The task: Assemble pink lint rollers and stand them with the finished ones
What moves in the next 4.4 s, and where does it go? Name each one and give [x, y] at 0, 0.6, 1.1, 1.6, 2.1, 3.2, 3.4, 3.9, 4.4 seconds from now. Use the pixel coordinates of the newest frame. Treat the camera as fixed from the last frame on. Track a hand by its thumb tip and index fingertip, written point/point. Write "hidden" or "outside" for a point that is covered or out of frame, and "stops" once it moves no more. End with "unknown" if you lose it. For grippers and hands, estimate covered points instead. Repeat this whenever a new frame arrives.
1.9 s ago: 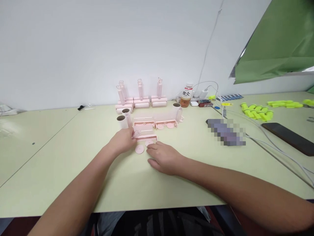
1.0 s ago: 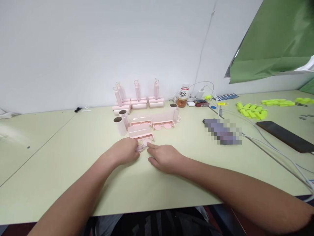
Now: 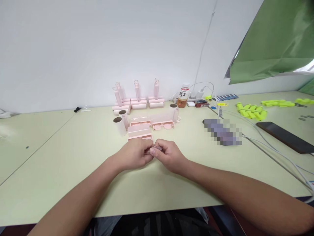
clear pink handle tube: [155, 149] [160, 149] [162, 149] [157, 126] [124, 129] stops
pink hanging loop plug: hidden hidden [142, 145] [120, 139] [113, 136] [115, 139] [117, 139] [119, 137] [119, 137]
left hand: [151, 153]/[148, 154] [150, 151]/[145, 152] [150, 150]/[146, 151] [122, 143]/[114, 142] [117, 138]/[113, 139] [119, 138]/[115, 134] [118, 136]/[115, 133] [113, 130]/[103, 137] [135, 149]/[119, 150]
right hand: [149, 151]/[159, 154] [156, 152]/[150, 145] [160, 153]/[154, 145] [149, 131]/[150, 132] [124, 133]/[127, 132] [153, 133]/[152, 133] [151, 131]/[150, 130] [146, 131]/[141, 127] [151, 141]/[151, 140]

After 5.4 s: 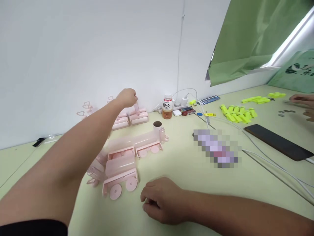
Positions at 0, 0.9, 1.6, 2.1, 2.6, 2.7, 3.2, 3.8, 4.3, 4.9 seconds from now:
pink roller frame: [139, 116] [139, 116] [151, 97] [149, 161] [79, 163] [80, 166] [117, 173] [146, 173] [141, 170] [138, 186]
translucent roller cover: [139, 120] [139, 120] [155, 104] [161, 168] [161, 148] [155, 156] [154, 156] hidden hidden [149, 189]
white lint roll: hidden hidden [154, 103] [159, 172] [75, 156] [72, 160] [115, 167] [156, 177] [157, 183] [157, 200]
clear pink handle tube: [136, 107] [136, 107] [133, 85] [125, 169] hidden hidden hidden hidden [128, 213] [132, 231]
pink hanging loop plug: [134, 95] [134, 95] [114, 72] hidden hidden hidden hidden hidden outside outside
left hand: [137, 100]/[135, 100] [131, 96]/[127, 89] [117, 76]/[114, 72] [115, 196]/[115, 186] [90, 175]/[89, 183] [87, 176]/[89, 184] [120, 189]/[119, 193] [147, 197]/[138, 175] [147, 196]/[141, 179] [146, 219]/[135, 201]
right hand: [147, 209]/[144, 205] [146, 210]/[143, 207] [158, 158]/[157, 147] [154, 193]/[150, 165] [162, 165]/[161, 142] [163, 167]/[159, 147] [162, 160]/[155, 148] [153, 200]/[146, 173] [154, 205]/[145, 173] [157, 228]/[146, 192]

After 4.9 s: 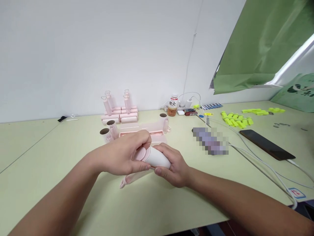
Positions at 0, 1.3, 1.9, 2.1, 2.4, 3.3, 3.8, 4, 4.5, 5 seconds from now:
pink roller frame: [142, 155] [131, 162] hidden hidden hidden hidden hidden hidden hidden hidden
white lint roll: [157, 158] [159, 161] [161, 162] [161, 159] [164, 158] [155, 160] [148, 144] [146, 143] [146, 143] [137, 139]
pink hanging loop plug: [123, 184] hidden hidden hidden hidden hidden [94, 199] stops
round pink end cap: hidden [145, 160] [146, 164] [145, 161] [143, 158] [158, 220] [158, 220] [158, 220] [158, 220] [153, 196]
left hand: [148, 166]/[142, 154] [143, 166]/[149, 149] [143, 167]/[150, 158] [141, 164]/[150, 154] [140, 161]/[147, 152] [144, 164]/[145, 156] [136, 148]/[132, 149] [132, 146]/[129, 147] [132, 149]/[129, 149] [122, 147]/[118, 146]
right hand: [155, 172]/[149, 153] [157, 173]/[150, 151] [159, 174]/[151, 154] [159, 172]/[153, 152] [167, 172]/[157, 153] [156, 167]/[149, 158] [162, 142]/[154, 151] [163, 143]/[155, 150] [167, 153]/[154, 144] [152, 198]/[157, 190]

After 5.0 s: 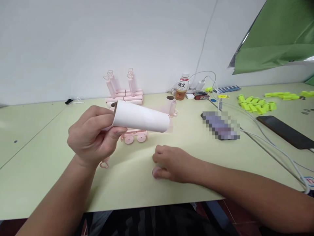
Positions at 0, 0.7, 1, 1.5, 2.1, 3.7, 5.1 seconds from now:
pink roller frame: hidden hidden hidden [142, 120] [140, 123] [144, 130] [164, 134]
white lint roll: [141, 118] [146, 120] [141, 119] [167, 138] [179, 115] [181, 114] [181, 114]
clear pink handle tube: hidden hidden hidden hidden [151, 159] [160, 160] [155, 160]
pink hanging loop plug: [104, 164] [104, 164] [104, 164] [104, 164] [104, 164] [156, 164] [152, 163]
round pink end cap: [156, 172] [162, 139] stops
left hand: [126, 126]/[122, 125] [129, 129]/[126, 129] [123, 127]/[119, 125] [155, 145]/[158, 151] [144, 139]/[139, 146] [150, 126]/[148, 128] [157, 135]/[156, 135]
right hand: [155, 174]/[160, 168] [167, 140]/[163, 138] [165, 135]/[162, 134] [185, 141]/[163, 124] [177, 115]/[180, 107] [165, 164]/[166, 164] [156, 165]/[158, 161]

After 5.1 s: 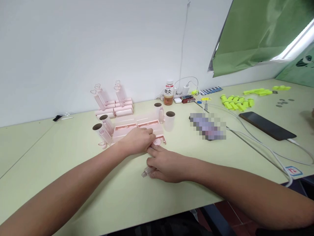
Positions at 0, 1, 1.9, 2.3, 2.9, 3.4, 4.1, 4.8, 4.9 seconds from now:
clear pink handle tube: [149, 170] [142, 148] [161, 128] [165, 124] stops
pink hanging loop plug: [145, 174] [162, 149] [178, 133] [172, 131] [171, 129] [171, 131] stops
left hand: [150, 143]/[148, 143] [132, 137]/[129, 148] [159, 118]/[154, 118] [167, 122]/[164, 123] [167, 122]/[163, 115] [147, 159]/[147, 161] [88, 130]/[96, 123] [96, 134]/[102, 127] [96, 134]/[103, 128]
right hand: [151, 175]/[152, 170] [158, 147]/[161, 159] [179, 137]/[180, 134] [170, 135]/[173, 133] [171, 135]/[173, 135] [172, 131]/[185, 134] [157, 159]/[166, 161] [158, 160]/[161, 163] [158, 160]/[160, 163]

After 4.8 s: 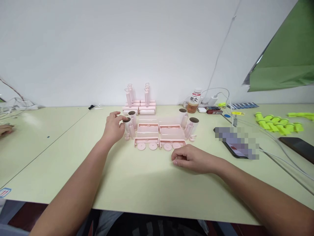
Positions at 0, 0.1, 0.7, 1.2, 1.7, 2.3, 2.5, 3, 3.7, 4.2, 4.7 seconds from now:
white lint roll: [127, 125] [127, 125] [127, 125] [116, 111] [189, 148] [181, 149] [180, 149] [176, 155] stops
round pink end cap: [153, 146] [153, 146] [153, 146] [153, 146] [154, 148] [154, 150] [154, 151] [154, 156] [166, 152] stops
left hand: [121, 125]/[127, 121] [122, 126]/[128, 121] [124, 125]/[126, 124] [111, 111]/[108, 116] [163, 146]/[160, 150] [155, 154]/[152, 153] [155, 154]/[151, 155] [153, 158]/[151, 159] [167, 159]/[161, 157] [167, 160]/[162, 159] [167, 162]/[164, 156]
right hand: [175, 162]/[177, 166] [175, 163]/[177, 166] [174, 163]/[172, 163] [174, 164]/[170, 162] [179, 160]/[176, 141] [174, 161]/[173, 151] [173, 162]/[172, 152] [171, 170]/[169, 159] stops

